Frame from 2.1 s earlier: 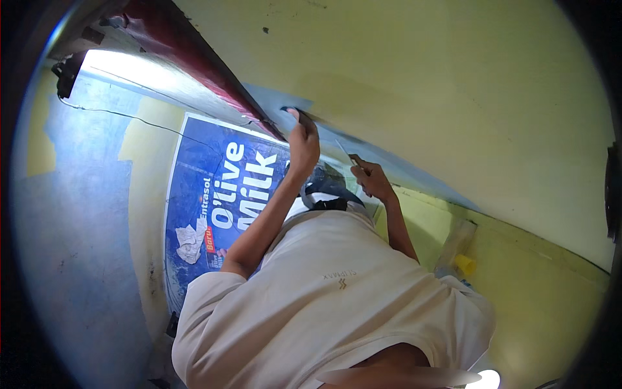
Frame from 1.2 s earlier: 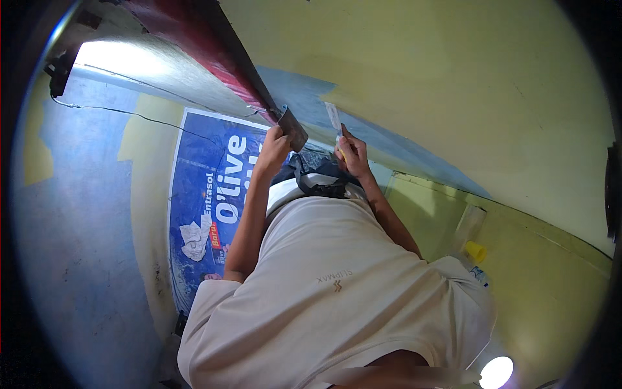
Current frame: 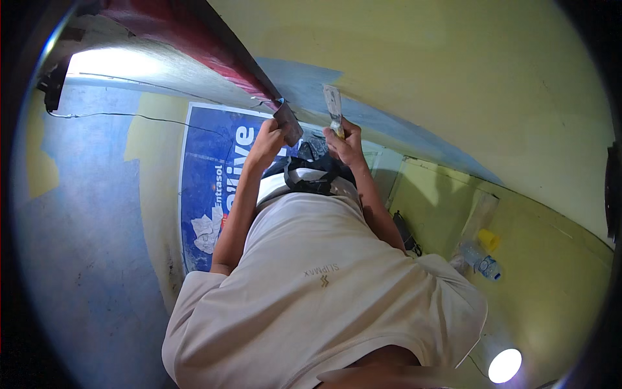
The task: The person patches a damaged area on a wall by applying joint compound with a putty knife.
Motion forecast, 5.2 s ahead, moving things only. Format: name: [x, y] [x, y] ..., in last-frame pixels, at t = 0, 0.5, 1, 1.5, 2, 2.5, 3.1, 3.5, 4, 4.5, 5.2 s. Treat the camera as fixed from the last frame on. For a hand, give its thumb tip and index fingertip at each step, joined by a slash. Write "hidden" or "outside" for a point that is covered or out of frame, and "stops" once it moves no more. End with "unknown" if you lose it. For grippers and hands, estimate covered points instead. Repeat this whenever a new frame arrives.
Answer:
putty knife with yellow handle: [335, 113] [335, 115] [335, 115] [332, 116] [327, 114] [331, 114] [354, 113] [345, 113] [326, 130] [331, 130] [279, 115]
dark piece of sandpaper: [289, 124] [289, 122] [290, 120] [288, 120] [293, 118] [279, 108] [294, 115] [296, 115] [314, 152] [341, 116] [355, 114]
left hand: [289, 126]/[291, 130] [290, 122]/[294, 125] [290, 120]/[293, 123] [289, 120]/[292, 123] [292, 120]/[296, 125] [281, 107]/[285, 111] [294, 118]/[298, 117] [296, 121]/[300, 119] [310, 152]/[315, 143] [320, 176]/[318, 164] [275, 142]/[275, 142]
right hand: [326, 136]/[327, 116] [326, 134]/[326, 119] [325, 133]/[329, 111] [320, 136]/[326, 114] [315, 132]/[321, 109] [320, 132]/[327, 111] [365, 131]/[361, 113] [351, 129]/[348, 115] [327, 152]/[335, 145] [320, 153]/[332, 132] [348, 140]/[355, 121]

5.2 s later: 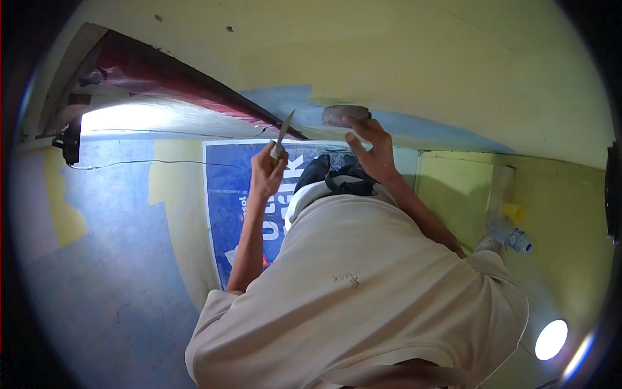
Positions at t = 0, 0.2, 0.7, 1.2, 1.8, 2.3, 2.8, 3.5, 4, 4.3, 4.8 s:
putty knife with yellow handle: [282, 134] [276, 123] [276, 116] [280, 118] [276, 116] [276, 117] [286, 118] [276, 117] [279, 118] [283, 118] [284, 117]
dark piece of sandpaper: [345, 116] [364, 114] [367, 122] [367, 121] [370, 118] [369, 119] [368, 122] [361, 129] stops
left hand: [284, 158]/[284, 158] [272, 137]/[264, 138] [273, 128]/[264, 124] [277, 127]/[267, 126] [271, 128]/[263, 128] [272, 129]/[265, 131] [282, 127]/[273, 129] stops
right hand: [345, 141]/[347, 122] [364, 128]/[364, 119] [369, 133]/[370, 124] [369, 132]/[372, 124] [373, 131]/[375, 122] [373, 130]/[376, 121] [369, 134]/[371, 125] [366, 137]/[364, 130] stops

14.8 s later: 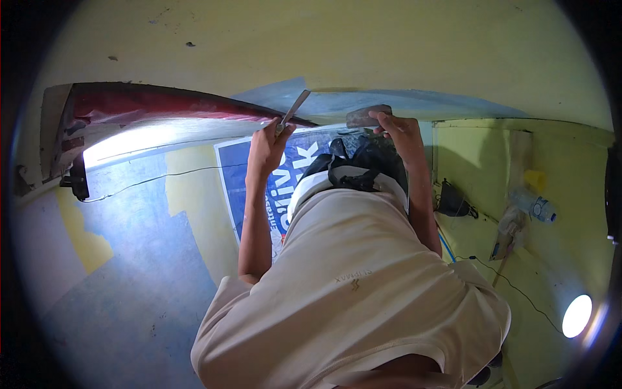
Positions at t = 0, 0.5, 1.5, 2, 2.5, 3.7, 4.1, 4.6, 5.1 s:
putty knife with yellow handle: [290, 114] [288, 114] [288, 114] [291, 113] [287, 116] [358, 111] [379, 99] [372, 98] [369, 100]
dark piece of sandpaper: [368, 117] [370, 118] [370, 118] [375, 116] [367, 115] [328, 152] [276, 273] [282, 235] [286, 207]
left hand: [292, 127]/[283, 130] [289, 128]/[280, 133] [292, 125]/[282, 132] [294, 127]/[285, 134] [288, 132]/[283, 141] [332, 162]/[326, 146] [331, 296]/[332, 248] outside [256, 222]/[309, 198]
right hand: [380, 115]/[372, 116] [381, 117]/[375, 116] [382, 117]/[375, 117] [387, 115]/[380, 116] [376, 119]/[371, 119] [365, 141]/[360, 134] [386, 127]/[379, 119] [379, 127]/[373, 118] [372, 121]/[376, 119]

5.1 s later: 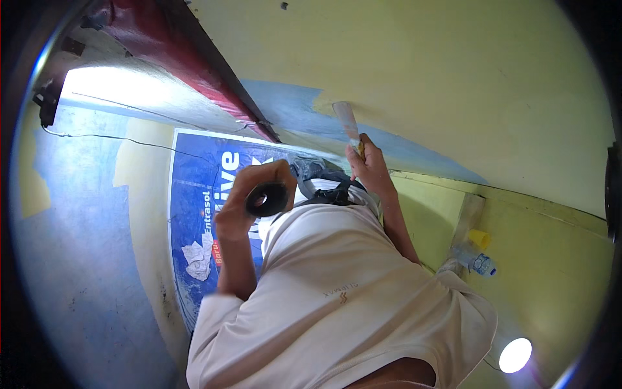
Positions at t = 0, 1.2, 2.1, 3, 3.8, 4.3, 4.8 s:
putty knife with yellow handle: [351, 130] [337, 130] [316, 133] [319, 139] [314, 135] stops
dark piece of sandpaper: [266, 198] [275, 152] stops
left hand: [239, 203]/[285, 198] [286, 154]/[271, 152] [284, 162]/[271, 166] [277, 160]/[270, 156] [278, 149]/[277, 144] stops
right hand: [348, 149]/[351, 149] [330, 142]/[333, 151] [305, 140]/[308, 147] [304, 142]/[313, 154] [299, 140]/[308, 151] [299, 140]/[308, 152] [296, 142]/[303, 151]

